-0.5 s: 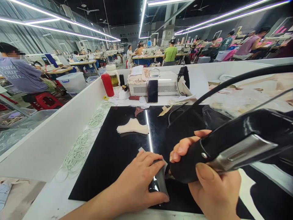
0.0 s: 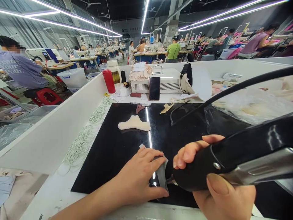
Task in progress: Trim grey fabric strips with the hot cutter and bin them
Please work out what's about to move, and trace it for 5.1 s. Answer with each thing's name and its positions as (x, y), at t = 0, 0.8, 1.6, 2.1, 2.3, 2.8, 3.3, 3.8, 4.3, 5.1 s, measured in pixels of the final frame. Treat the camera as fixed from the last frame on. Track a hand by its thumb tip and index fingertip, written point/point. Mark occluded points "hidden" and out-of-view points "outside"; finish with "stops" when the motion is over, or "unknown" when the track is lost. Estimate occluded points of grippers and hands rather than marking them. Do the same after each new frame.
black hot cutter: (238, 156) (243, 162) (227, 149) (231, 164) (233, 160) (237, 160) (236, 165) (231, 174) (249, 166) (256, 155)
sheer grey fabric piece: (162, 173) (164, 162) (162, 177) (164, 176) (165, 176) (169, 170) (170, 171) (169, 171) (169, 173) (172, 171)
left hand: (169, 200)/(171, 164) (157, 168)/(160, 168) (164, 193)/(168, 174) (165, 193)/(167, 175) (164, 189)/(168, 175) (162, 199)/(171, 182) (163, 200)/(172, 181) (162, 199)/(171, 182) (163, 202)/(167, 185) (169, 201)/(174, 185)
right hand: (209, 166)/(209, 144) (227, 160)/(226, 138) (200, 161)/(200, 133) (211, 170)/(210, 141) (207, 161)/(209, 137) (215, 164)/(214, 137) (213, 176)/(210, 143) (213, 183)/(206, 147) (236, 172)/(230, 139) (228, 156)/(231, 134)

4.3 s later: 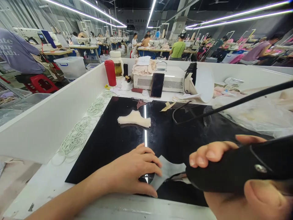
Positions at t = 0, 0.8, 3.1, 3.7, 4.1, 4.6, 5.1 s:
black hot cutter: (247, 168) (254, 158) (267, 123) stops
sheer grey fabric piece: (166, 170) (168, 168) (148, 160) (136, 118) (135, 119) hidden hidden
left hand: (158, 197)/(163, 181) (163, 196)/(169, 181) (149, 156)/(146, 154) (132, 114)/(130, 112) (132, 116)/(130, 116) (139, 126)/(135, 128) (192, 181)/(190, 183)
right hand: (247, 174)/(237, 141) (236, 157)/(238, 135) unknown

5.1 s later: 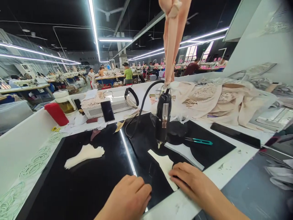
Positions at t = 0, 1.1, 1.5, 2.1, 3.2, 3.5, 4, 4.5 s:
sheer pale fabric piece: (166, 164) (166, 165) (166, 165) (175, 144) (125, 197) (118, 197) (113, 198) outside
left hand: (147, 190)/(147, 194) (167, 196)/(168, 179) (169, 198)/(171, 181) (169, 195)/(171, 181) (124, 180)/(123, 184) (116, 182)/(113, 188) (110, 183)/(108, 188) (114, 198)/(112, 204)
right hand: (172, 176)/(169, 178) (172, 169)/(173, 179) (171, 160)/(171, 165) (187, 125)/(182, 127) (141, 188)/(141, 181) (136, 189)/(134, 181) (133, 192)/(127, 189) (131, 195)/(123, 189)

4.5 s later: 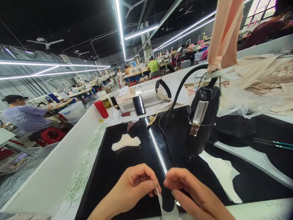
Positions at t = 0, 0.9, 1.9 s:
sheer pale fabric piece: (168, 212) (160, 179) (160, 177)
sheer grey fabric strip: (257, 160) (257, 160) (238, 149)
left hand: (158, 183)/(155, 187) (150, 182)/(156, 179) (149, 183)/(155, 178)
right hand: (174, 186)/(164, 178) (181, 182)/(175, 183) (238, 145)/(238, 149)

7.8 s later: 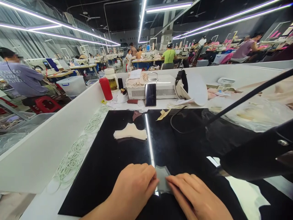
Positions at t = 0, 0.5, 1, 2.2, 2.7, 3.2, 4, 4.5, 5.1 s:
black hot cutter: (261, 154) (261, 154) (261, 154) (261, 154) (261, 154) (247, 147) (229, 138) (229, 137) (216, 139)
sheer grey fabric strip: (163, 179) (162, 180) (162, 181) (164, 176) (170, 185) (174, 192) stops
left hand: (152, 178)/(151, 184) (153, 179)/(151, 186) (153, 179)/(150, 185) (166, 190)/(167, 184) (168, 190)/(168, 185) (173, 201)/(168, 193) stops

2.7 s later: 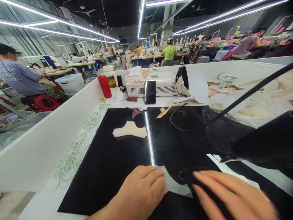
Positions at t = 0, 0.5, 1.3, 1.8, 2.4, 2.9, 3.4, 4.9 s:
black hot cutter: (266, 142) (251, 139) (231, 135) (231, 135) (218, 137) (211, 136) (260, 149) hidden
sheer grey fabric strip: (169, 182) (174, 189) stops
left hand: (168, 188)/(167, 182) (172, 198)/(167, 190) (172, 197)/(167, 191) (171, 197)/(165, 192) (171, 198)/(166, 192) (171, 198)/(166, 191) (171, 199)/(169, 191) (169, 199)/(169, 190)

